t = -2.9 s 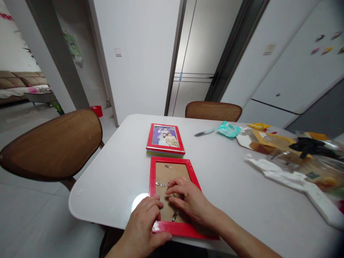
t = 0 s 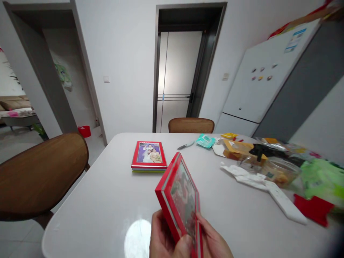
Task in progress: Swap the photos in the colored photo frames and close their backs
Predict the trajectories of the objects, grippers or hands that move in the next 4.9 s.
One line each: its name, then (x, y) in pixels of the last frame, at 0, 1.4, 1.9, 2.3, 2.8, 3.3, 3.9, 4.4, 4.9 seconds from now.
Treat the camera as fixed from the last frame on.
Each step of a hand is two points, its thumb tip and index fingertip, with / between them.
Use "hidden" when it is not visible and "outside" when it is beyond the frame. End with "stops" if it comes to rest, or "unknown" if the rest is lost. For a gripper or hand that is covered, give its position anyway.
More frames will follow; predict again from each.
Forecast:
red photo frame with red-dress couple photo: (180, 204) (212, 188) stops
red photo frame: (149, 155) (151, 158) (146, 192) (151, 215) (147, 215) (151, 217) (151, 218) (148, 216) (148, 216)
brown backing board with clips: hidden hidden (146, 187) (148, 212) (142, 210) (147, 215) (146, 216) (143, 214) (142, 213)
left hand: (184, 229)/(167, 201) (147, 175)/(148, 167) (145, 180)/(146, 168) (132, 208)/(132, 188) (127, 213)/(128, 194) (128, 218)/(127, 195) stops
right hand: (195, 210)/(180, 209) (163, 163)/(163, 165) (151, 228)/(148, 195) outside/(120, 237) (138, 252)/(136, 242) (166, 205)/(162, 205) (147, 188)/(145, 190) (133, 207)/(133, 207) (153, 242)/(147, 241)

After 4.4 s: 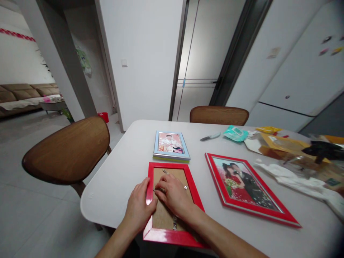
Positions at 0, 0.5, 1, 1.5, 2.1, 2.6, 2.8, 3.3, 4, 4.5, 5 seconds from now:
red photo frame: (172, 201) (172, 201) (173, 202) (180, 204) (183, 205) (187, 203) stops
brown backing board with clips: (172, 199) (171, 198) (173, 200) (135, 195) (129, 196) (116, 193) stops
purple wedding photo with beige paper back: hidden hidden hidden (179, 200) (183, 201) (174, 179) (153, 195) (156, 199) (156, 182) (184, 206) (187, 201)
left hand: (152, 196)/(151, 178) (152, 197)/(151, 178) (155, 197)/(152, 180) (123, 181)/(124, 184) (128, 185)/(125, 175) (176, 186)/(172, 159) (142, 187)/(137, 166) (138, 201)/(139, 184) (155, 186)/(150, 163) (173, 208)/(171, 182) (168, 219)/(167, 191)
right hand: (157, 190)/(156, 190) (179, 226)/(173, 224) (181, 206)/(174, 192) (185, 189)/(184, 178) (200, 191)/(192, 181) (201, 186)/(196, 183) (205, 192)/(203, 181) (194, 192)/(192, 180) (161, 182)/(158, 163) (198, 190)/(191, 178) (196, 188)/(192, 176)

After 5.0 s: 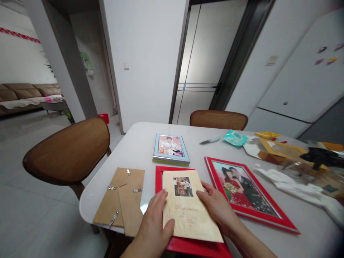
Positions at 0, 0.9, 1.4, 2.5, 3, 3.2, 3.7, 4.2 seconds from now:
brown backing board with clips: (123, 198) (124, 199) (148, 194) (181, 198) (182, 202) (182, 201) stops
left hand: (167, 222)/(166, 194) (108, 227)/(114, 202) (139, 225)/(140, 199) (174, 257)/(171, 232) (172, 253)/(169, 230) (172, 252)/(169, 231) (171, 251)/(169, 232) (173, 254)/(169, 231)
right hand: (196, 192)/(192, 179) (138, 219)/(140, 200) (166, 226)/(157, 203) (190, 244)/(179, 232) (199, 199)/(192, 194) (198, 198)/(191, 193) (181, 195)/(176, 193) (163, 190)/(163, 195)

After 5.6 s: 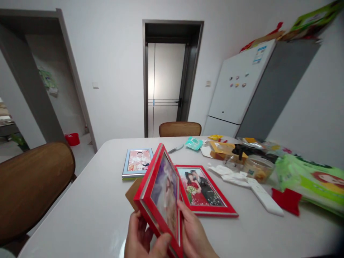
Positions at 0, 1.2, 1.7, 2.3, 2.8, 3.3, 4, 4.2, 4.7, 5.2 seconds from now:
red photo frame: (161, 197) (205, 187) (204, 190) stops
light blue photo frame: (138, 162) (141, 162) (142, 177) (128, 232) (129, 235) (127, 235) (124, 236) (122, 236) (129, 234) (125, 235)
left hand: (168, 232)/(158, 211) (138, 182)/(140, 170) (142, 193)/(141, 183) (114, 228)/(110, 205) (109, 241)/(107, 215) (108, 245)/(107, 216) stops
right hand: (176, 199)/(165, 197) (179, 181)/(177, 174) (156, 183)/(153, 182) outside (149, 223)/(144, 216) (131, 225)/(127, 224) (133, 251)/(121, 252) outside (130, 198)/(130, 199) (137, 245)/(134, 225)

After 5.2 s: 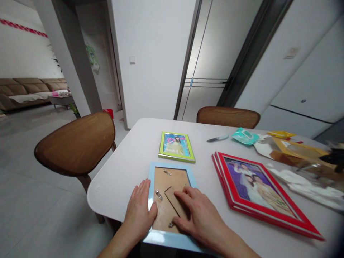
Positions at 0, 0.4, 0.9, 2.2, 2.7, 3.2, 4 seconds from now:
light blue photo frame: (175, 203) (182, 213) (180, 203) (187, 205) (190, 209) stops
brown backing board with clips: (174, 200) (178, 194) (127, 192) (124, 192) stops
pink portrait photo with beige paper back: hidden hidden (177, 199) (150, 197) (151, 196) (171, 187) (185, 202)
left hand: (151, 202)/(150, 181) (160, 194)/(158, 186) (114, 184)/(113, 188) (133, 196)/(128, 176) (155, 234)/(163, 198) (167, 195)/(160, 180) (171, 230)/(173, 207)
right hand: (178, 213)/(174, 195) (184, 205)/(177, 190) (196, 192)/(197, 178) (205, 194)/(205, 182) (167, 195)/(164, 180) (190, 180)/(183, 171) (196, 188)/(195, 179)

